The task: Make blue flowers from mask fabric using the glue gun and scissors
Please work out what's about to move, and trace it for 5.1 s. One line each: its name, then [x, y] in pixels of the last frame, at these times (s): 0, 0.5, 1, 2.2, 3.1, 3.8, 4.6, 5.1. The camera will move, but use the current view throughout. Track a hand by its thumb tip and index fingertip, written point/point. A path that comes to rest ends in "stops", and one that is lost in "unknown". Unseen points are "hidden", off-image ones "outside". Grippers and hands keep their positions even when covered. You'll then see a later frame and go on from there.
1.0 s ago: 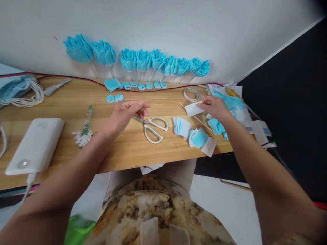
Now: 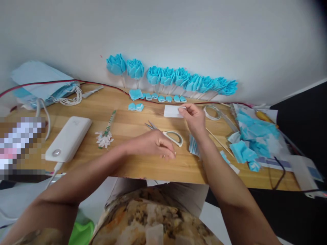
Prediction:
blue and white mask fabric square: [174, 111] [170, 111] [163, 119] [163, 118] [130, 92] stops
white mask fabric piece: [234, 169] [234, 169] [234, 169] [234, 169] [234, 169] [230, 178] [237, 153] [223, 169]
left hand: [178, 160]/[172, 163] [172, 121]/[174, 121] [164, 121]/[165, 113] [160, 117]/[158, 111] [126, 89]/[123, 81] [170, 133]/[174, 133] [203, 165]/[208, 166] [189, 149]/[195, 153]
right hand: [179, 109]/[180, 109] [178, 111]/[176, 111] [173, 114]/[169, 104] [170, 115]/[168, 108] [222, 137]/[217, 133] [232, 182]/[226, 177] [237, 147]/[235, 148] [224, 156]/[222, 152]

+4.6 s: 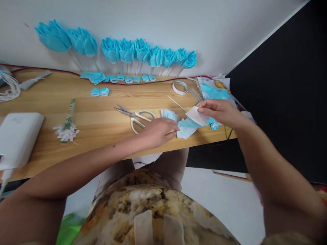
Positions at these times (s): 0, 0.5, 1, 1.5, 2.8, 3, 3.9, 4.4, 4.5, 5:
blue and white mask fabric square: hidden hidden hidden [193, 121] [136, 93] [135, 94] [129, 95] stops
white mask fabric piece: [197, 115] [190, 131] hidden hidden hidden hidden hidden hidden hidden hidden
stack of mask fabric squares: [187, 128] [187, 128] [185, 129] hidden [174, 129] [174, 129] [174, 129] [182, 129] [186, 129] [174, 120]
left hand: [174, 133]/[178, 133] [159, 121]/[165, 123] [161, 128]/[167, 131] unknown
right hand: [196, 110]/[197, 113] [189, 121]/[188, 119] [192, 136]/[192, 138] [194, 117]/[199, 119] [141, 80]/[145, 90] [139, 82]/[138, 90] [189, 124]/[186, 121] [187, 132]/[189, 132] [190, 132]/[192, 132] [178, 122]/[183, 123]

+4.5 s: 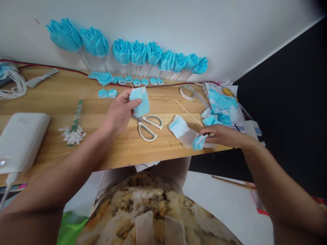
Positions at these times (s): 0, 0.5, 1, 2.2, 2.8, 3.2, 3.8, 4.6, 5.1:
blue and white mask fabric square: [139, 101] [139, 101] [138, 101] [143, 105] [146, 104] [146, 107] [149, 111] [152, 109] [154, 105]
stack of mask fabric squares: [199, 142] [186, 130] [182, 130] [178, 137] stops
left hand: [142, 99]/[139, 94] [141, 98]/[138, 95] [143, 98]/[140, 96] [146, 103]/[143, 100] [146, 101]/[141, 99] [144, 102]/[139, 92] [149, 105]/[145, 96] [125, 83]/[122, 94] [68, 129]/[68, 126]
right hand: [198, 140]/[199, 140] [186, 129]/[190, 130] [181, 128]/[178, 121] [193, 117]/[190, 112] [148, 103]/[157, 107] [148, 105]/[156, 110] [149, 107]/[151, 110] [152, 103]/[155, 106] [154, 99]/[159, 102]

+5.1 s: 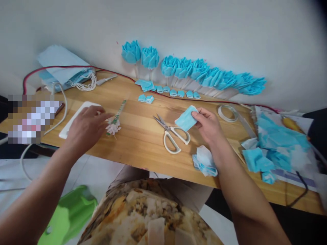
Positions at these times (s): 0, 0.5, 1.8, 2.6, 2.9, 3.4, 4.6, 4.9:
blue and white mask fabric square: [186, 118] [184, 122] [189, 116] [188, 118] [184, 121] [185, 112] [185, 114] [183, 117]
left hand: [111, 121]/[112, 119] [190, 120]/[189, 114] [186, 112]/[185, 111] [185, 109]/[184, 109] [188, 122]/[188, 107] [184, 111]/[181, 97] [174, 96]/[179, 102] [190, 117]/[183, 113]
right hand: [189, 113]/[192, 116] [187, 116]/[187, 118] [198, 108]/[200, 111] [196, 109]/[198, 111] [194, 110]/[191, 111] [185, 115]/[187, 123] [193, 113]/[191, 116] [189, 115]/[187, 118]

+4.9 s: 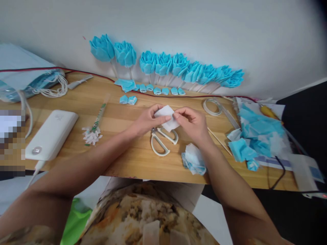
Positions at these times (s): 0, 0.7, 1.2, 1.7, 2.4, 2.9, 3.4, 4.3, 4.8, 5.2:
white-handled scissors: [161, 138] [161, 138] [161, 138] [161, 138] [161, 138] [161, 138] [161, 138] [161, 138] [161, 138] [155, 137]
white tape roll: [213, 106] [213, 106] [213, 106] [213, 106] [213, 106] [213, 106] [210, 106] [179, 119] [167, 124] [149, 96]
blue and white mask fabric square: [168, 118] [172, 119] [169, 124] [162, 108] [152, 95] [160, 110] [129, 105] [126, 140] stops
left hand: [174, 117]/[168, 113] [170, 120]/[170, 107] [172, 122]/[169, 117] [165, 105]/[163, 106] [155, 93]/[154, 94] [158, 110]/[155, 110] [137, 126]/[137, 113] [132, 135]/[139, 126] [159, 119]/[160, 125] [143, 92]/[144, 101]
right hand: [174, 114]/[172, 118] [179, 112]/[176, 114] [172, 116]/[170, 119] [176, 116]/[172, 109] [194, 102]/[193, 95] [218, 103]/[215, 100] [214, 107]/[213, 107] [189, 124]/[185, 126] [177, 119]/[172, 119] [158, 144]/[158, 128]

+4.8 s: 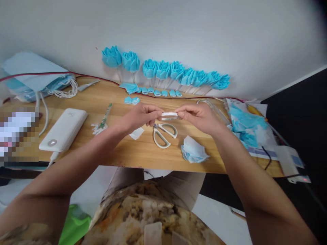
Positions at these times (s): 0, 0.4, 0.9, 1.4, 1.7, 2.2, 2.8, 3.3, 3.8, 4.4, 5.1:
white-handled scissors: [162, 132] [158, 131] [186, 116] [172, 125] [167, 118] [172, 116] [167, 132] [181, 125] [177, 119] [176, 122] [182, 130]
white tape roll: [170, 116] [155, 92] [145, 85] [155, 90] [162, 94] [165, 93] [158, 98] [160, 98] [163, 99] stops
left hand: [162, 113]/[163, 118] [149, 91]/[149, 99] [139, 79]/[143, 96] [148, 88]/[154, 102] [154, 97]/[158, 109] [156, 103]/[161, 108] [157, 100]/[154, 114] [157, 102]/[158, 114] [160, 107]/[160, 117] [161, 107]/[158, 119] [157, 101]/[157, 112]
right hand: [177, 113]/[172, 114] [160, 138]/[160, 125] [185, 116]/[178, 114] [183, 130]/[161, 126] [178, 121]/[156, 120] [178, 114]/[162, 121] [170, 141]/[156, 133] [184, 128]/[170, 128] [180, 118]/[164, 123] [175, 122]/[164, 125] [190, 136]/[169, 134]

